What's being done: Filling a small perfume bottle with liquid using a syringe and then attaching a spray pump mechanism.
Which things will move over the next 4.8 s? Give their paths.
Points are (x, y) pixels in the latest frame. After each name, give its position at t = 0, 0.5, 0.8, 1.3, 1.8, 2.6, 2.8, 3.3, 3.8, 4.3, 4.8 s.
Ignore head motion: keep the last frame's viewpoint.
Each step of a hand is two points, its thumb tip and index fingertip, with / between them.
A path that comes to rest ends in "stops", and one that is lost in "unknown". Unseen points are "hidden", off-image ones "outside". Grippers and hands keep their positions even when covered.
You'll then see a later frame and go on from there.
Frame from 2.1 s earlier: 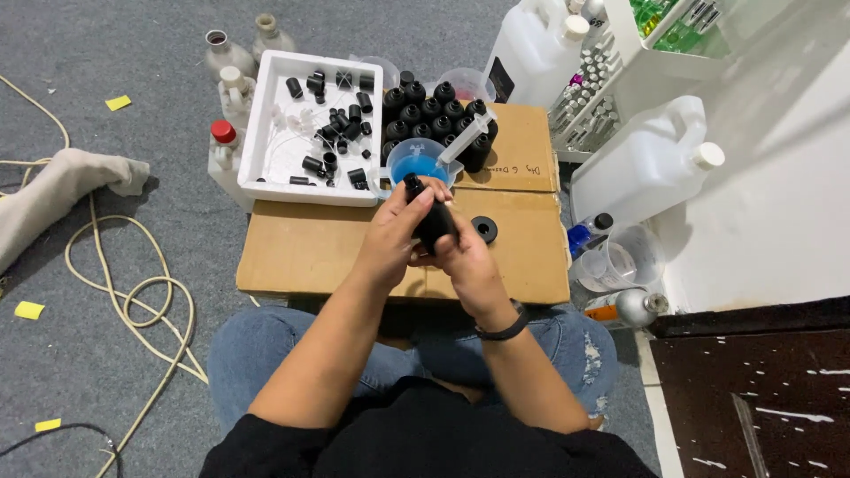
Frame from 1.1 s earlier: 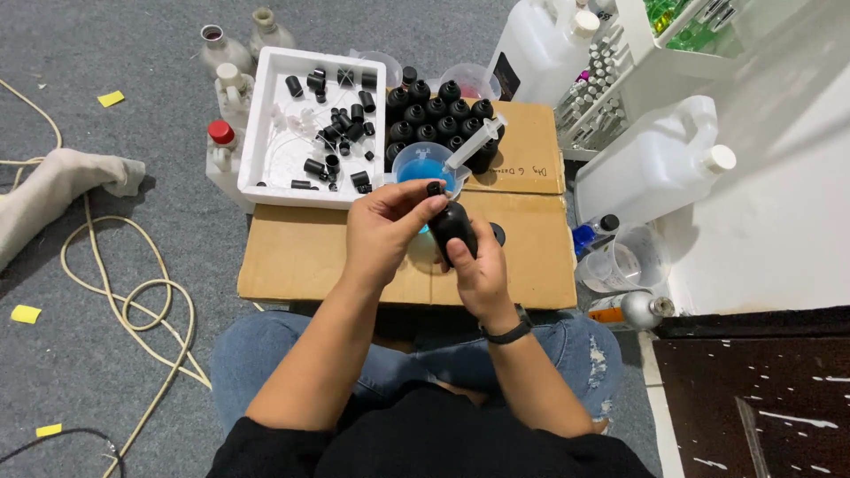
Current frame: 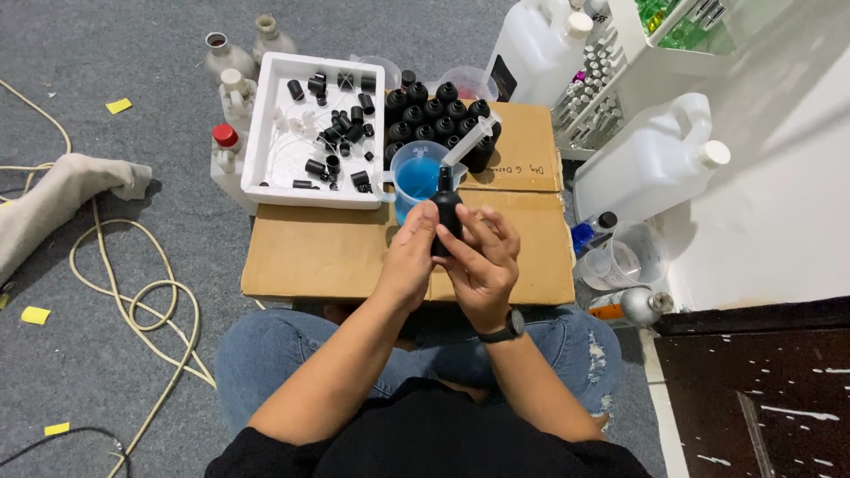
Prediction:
black perfume bottle: (446, 216) (435, 226) (460, 230) (519, 232) (521, 231) (457, 254) (458, 257) (457, 259) (465, 256) (452, 260) (453, 267)
black bottle cap: (361, 181) (361, 181) (361, 181) (355, 164) (349, 150) (418, 216) (427, 218) stops
left hand: (424, 209)/(443, 203) (425, 222)/(422, 210) (437, 227)/(444, 216) (359, 179)/(367, 168) (357, 155)/(337, 133) (411, 216)/(417, 194) (422, 219)/(421, 189) (426, 217)/(440, 199) (443, 225)/(460, 220) (421, 206)/(437, 176) (429, 216)/(429, 193)
right hand: (432, 255)/(440, 231) (416, 262)/(460, 195) (443, 261)/(481, 200) (507, 248)/(530, 210) (540, 229)/(514, 209) (473, 242)/(450, 222) (475, 242)/(449, 226) (481, 238)/(448, 229) (486, 225)/(437, 234) (456, 258)/(457, 234) (462, 258)/(453, 242)

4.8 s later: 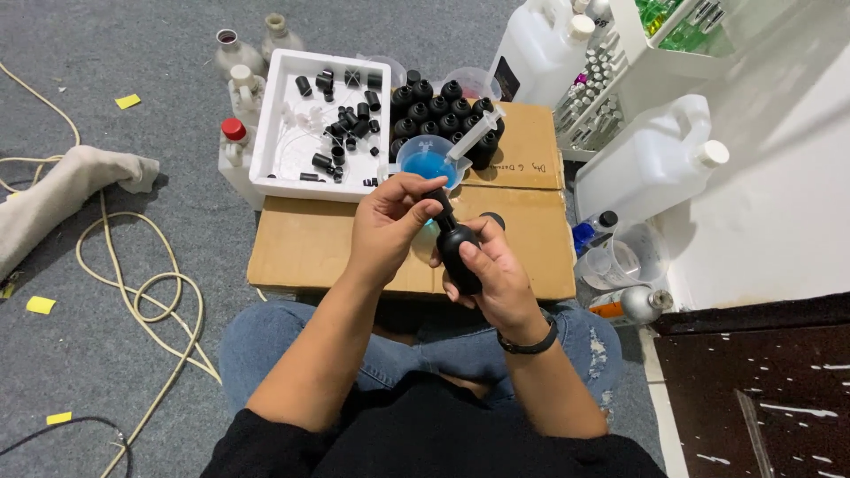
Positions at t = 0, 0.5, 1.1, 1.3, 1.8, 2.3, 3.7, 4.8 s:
black perfume bottle: (460, 254) (460, 255) (459, 257) (458, 258) (455, 257) (454, 255) (469, 238) (506, 244)
black bottle cap: (437, 200) (410, 192) (425, 206) (432, 206) (423, 204) (441, 208) (344, 171) hidden
left hand: (436, 202)/(437, 181) (391, 172)/(407, 183) (409, 183)/(409, 199) (430, 204)/(419, 200) (412, 190)/(404, 198) (439, 202)/(421, 206) (352, 181)/(339, 166) (320, 162)/(318, 154)
right hand: (468, 244)/(460, 229) (472, 244)/(460, 233) (466, 249)/(458, 235) (465, 247)/(458, 235) (455, 258)/(450, 230) (420, 266)/(436, 219) (444, 237)/(459, 210) (485, 235)/(499, 217)

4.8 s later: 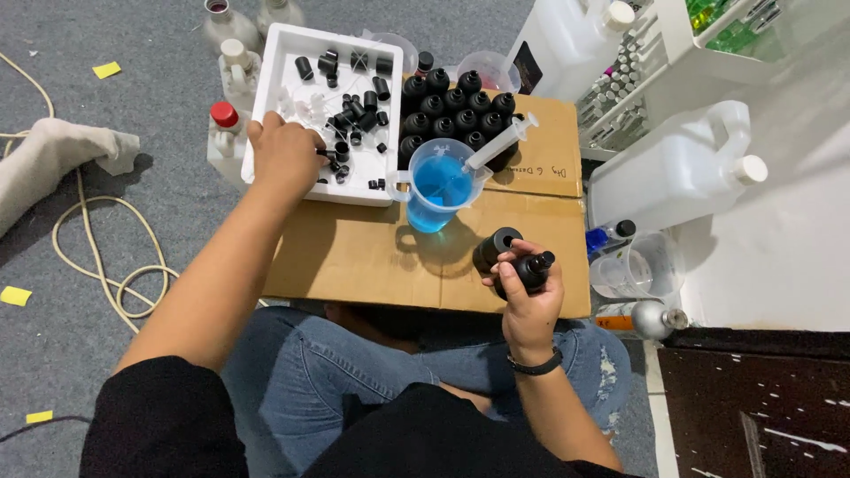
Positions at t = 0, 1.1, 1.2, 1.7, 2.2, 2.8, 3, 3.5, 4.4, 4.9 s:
black perfume bottle: (526, 274) (453, 269) (458, 271) (470, 285) (471, 286) (475, 282) (477, 282) (470, 273) (481, 279) (498, 273)
black bottle cap: hidden (426, 205) (434, 213) (451, 229) (463, 244) (470, 245) (477, 248) (472, 240) (486, 241) (503, 238)
left hand: (321, 160)/(318, 151) (420, 201)/(418, 209) (432, 212)/(423, 209) (454, 236)/(447, 215) (464, 249)/(458, 221) (475, 253)/(467, 220) (468, 239)/(476, 217) (451, 226)/(473, 227) (492, 235)/(498, 226) (500, 228)/(514, 232)
right hand: (504, 263)/(519, 242) (449, 270)/(457, 240) (455, 271)/(463, 241) (464, 282)/(480, 213) (442, 313)/(474, 215) (447, 306)/(486, 218) (449, 296)/(478, 224) (454, 281)/(475, 226) (457, 281)/(531, 208) (481, 284)/(527, 212)

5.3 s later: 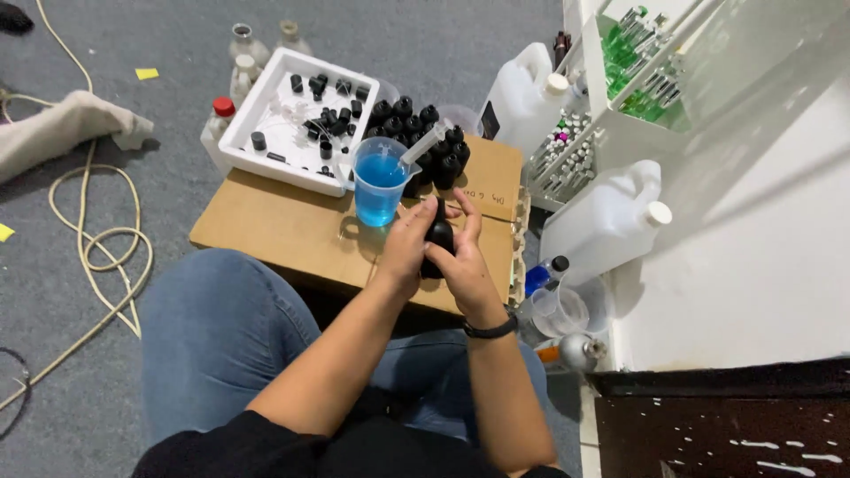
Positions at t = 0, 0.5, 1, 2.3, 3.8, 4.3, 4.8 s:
black perfume bottle: (438, 239) (445, 241) (413, 220) (405, 190) (395, 214) (390, 198) (443, 185)
black bottle cap: (440, 206) (448, 204) (417, 183) (425, 163) (429, 213) (423, 196) (475, 176)
left hand: (434, 194)/(452, 209) (443, 195)/(459, 202) (418, 188)/(429, 188) (410, 226)/(402, 162) (385, 231)/(397, 204) (383, 216)/(381, 179) (379, 197)/(370, 142)
right hand: (426, 247)/(455, 195) (448, 225)/(446, 220) (438, 190)/(412, 194) (417, 190)/(436, 163) (430, 205)/(424, 206) (415, 207)/(420, 188) (434, 195)/(462, 164)

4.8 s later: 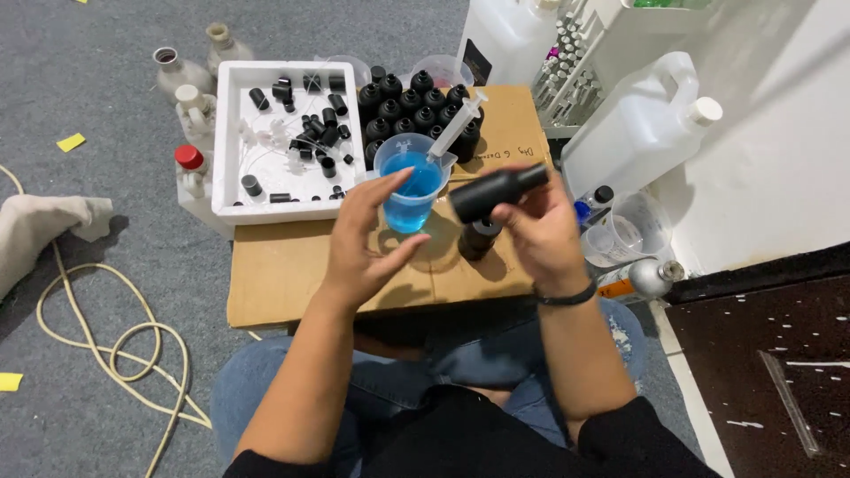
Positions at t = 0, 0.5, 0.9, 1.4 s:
black perfume bottle: (494, 194) (534, 120) (532, 112) (528, 110)
black bottle cap: (533, 177) (544, 104) (542, 93) (538, 91)
left hand: (428, 232)/(406, 171) (369, 200)/(356, 177) (362, 196)/(354, 179) (362, 197)/(354, 182)
right hand: (487, 209)/(510, 163) (532, 135)/(533, 99) (534, 122)/(534, 86) (525, 123)/(536, 83)

